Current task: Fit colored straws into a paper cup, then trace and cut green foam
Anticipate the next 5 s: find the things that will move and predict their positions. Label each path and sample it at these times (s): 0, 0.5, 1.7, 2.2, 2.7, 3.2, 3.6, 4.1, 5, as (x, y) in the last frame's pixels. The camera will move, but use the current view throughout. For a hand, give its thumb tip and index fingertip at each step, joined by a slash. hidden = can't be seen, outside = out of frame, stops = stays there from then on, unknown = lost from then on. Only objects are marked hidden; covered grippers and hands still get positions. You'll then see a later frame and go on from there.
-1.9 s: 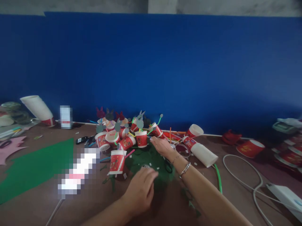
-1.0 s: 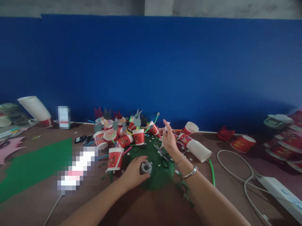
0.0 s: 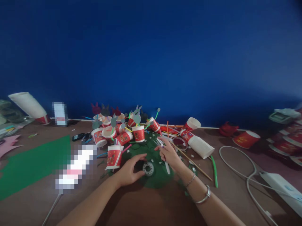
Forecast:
white marker pen: (165, 158) (169, 153) (158, 186) (163, 152) (155, 177) (155, 176) (155, 176) (155, 176) (155, 173)
left hand: (144, 172)/(146, 155) (137, 165)/(144, 156) (145, 175)/(148, 157) (141, 167)/(146, 157) (132, 162)/(140, 164) (132, 163)/(140, 165) (136, 167)/(145, 168) (144, 172)/(146, 170) (148, 177)/(152, 172)
right hand: (159, 147)/(157, 140) (162, 147)/(157, 145) (158, 176)/(153, 173) (158, 148)/(162, 145) (154, 175)/(150, 166) (154, 175)/(149, 166) (153, 175)/(148, 166) (151, 176)/(149, 167) (149, 177)/(151, 164)

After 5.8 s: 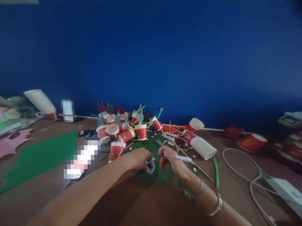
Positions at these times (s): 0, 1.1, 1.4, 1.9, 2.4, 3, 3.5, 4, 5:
white marker pen: (177, 157) (159, 187) (163, 183) (168, 170) (169, 164) (164, 156) (163, 154) (160, 151) (150, 145)
right hand: (163, 153)/(161, 158) (153, 181)/(151, 182) (157, 179)/(155, 180) (160, 173)/(160, 173) (161, 169)/(161, 168) (160, 164)/(159, 164) (160, 161)/(159, 161) (158, 159)/(157, 159) (149, 152)/(148, 152)

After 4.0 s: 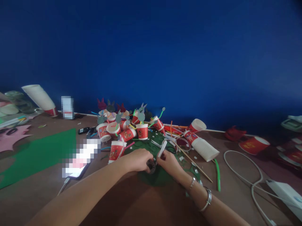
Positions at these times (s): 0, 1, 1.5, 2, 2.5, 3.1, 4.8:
white marker pen: (161, 151) (151, 144) (159, 164) (157, 165) (159, 167) (155, 156) (136, 157)
left hand: (149, 174)/(152, 166) (148, 173)/(150, 167) (148, 171)/(148, 168) (146, 176)/(152, 169) (154, 178)/(156, 165) (156, 184)/(158, 171) unknown
right hand: (159, 159)/(158, 159) (150, 152)/(149, 152) (154, 172)/(151, 160) (156, 170)/(149, 160) (153, 166)/(149, 162) (148, 158)/(147, 162) (134, 164)/(140, 165)

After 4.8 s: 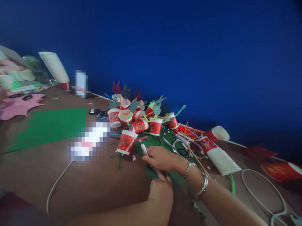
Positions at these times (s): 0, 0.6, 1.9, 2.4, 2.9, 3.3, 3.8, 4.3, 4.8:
small tape roll: hidden (159, 166) (159, 165) (159, 164) (154, 155) (150, 147) stops
white marker pen: (145, 151) (152, 146) (175, 156) (182, 164) (178, 164) (173, 166) (173, 163) (187, 162) (178, 163)
right hand: (143, 158)/(148, 161) (147, 149)/(151, 155) (170, 154)/(169, 159) (176, 157)/(171, 154) (173, 160)/(170, 159) (172, 163)/(167, 158) (172, 162)/(168, 158) (180, 155)/(172, 153) (169, 156)/(164, 159)

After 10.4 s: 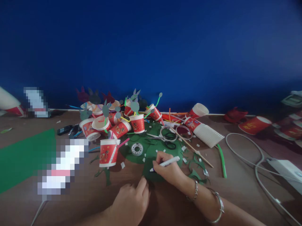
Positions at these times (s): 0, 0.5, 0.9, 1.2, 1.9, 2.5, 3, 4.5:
white marker pen: (165, 164) (165, 164) (164, 164) (164, 164) (164, 164) (173, 158) (174, 168) (172, 171)
right hand: (155, 162)/(161, 167) (154, 164)/(160, 168) (153, 164)/(159, 168) (152, 163)/(158, 168) (152, 164)/(158, 168) (160, 158)/(166, 162) (160, 166)/(166, 171) (159, 168)/(165, 173)

